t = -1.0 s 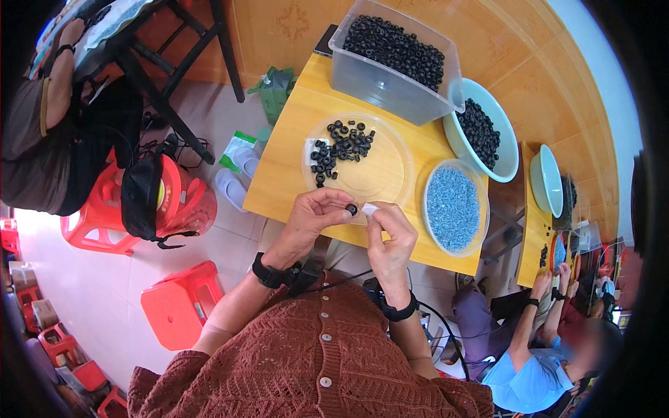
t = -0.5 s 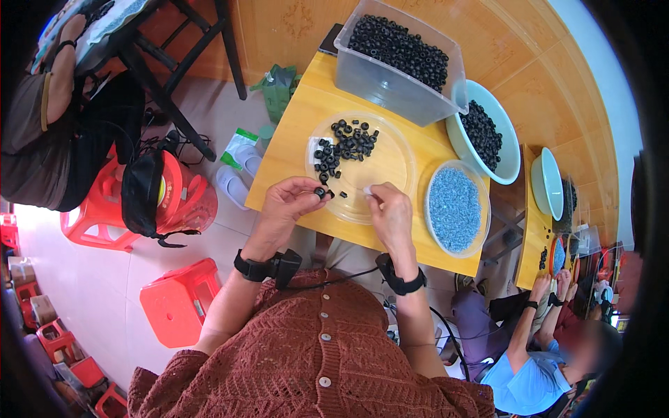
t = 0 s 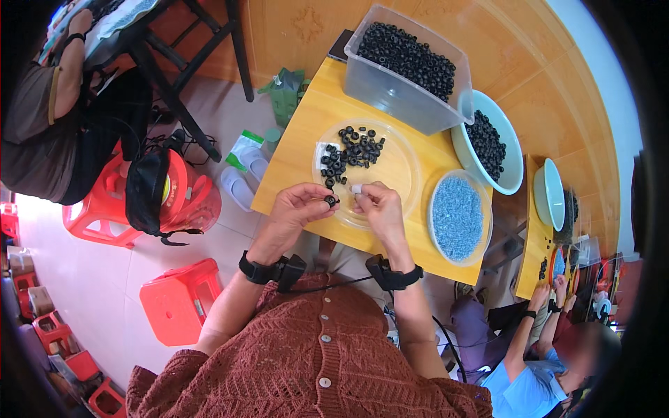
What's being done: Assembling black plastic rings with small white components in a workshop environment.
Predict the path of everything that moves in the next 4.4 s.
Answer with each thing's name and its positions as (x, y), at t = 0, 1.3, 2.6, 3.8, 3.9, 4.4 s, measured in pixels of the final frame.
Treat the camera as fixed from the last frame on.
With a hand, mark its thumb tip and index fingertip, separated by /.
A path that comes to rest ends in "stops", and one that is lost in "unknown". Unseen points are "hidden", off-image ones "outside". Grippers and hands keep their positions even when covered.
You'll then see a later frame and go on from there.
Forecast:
black plastic ring: (330, 201) (349, 212) stops
small black plastic insert: (358, 195) (354, 215) (355, 216) hidden hidden hidden
left hand: (325, 204)/(329, 193) (345, 217)/(349, 205) (347, 218)/(349, 206) (353, 220)/(354, 215) (353, 219)/(354, 214) (350, 218)/(349, 211)
right hand: (358, 198)/(355, 189) (360, 217)/(356, 208) (360, 218)/(359, 208) (363, 219)/(361, 219) (363, 218)/(360, 218) (351, 221)/(362, 203)

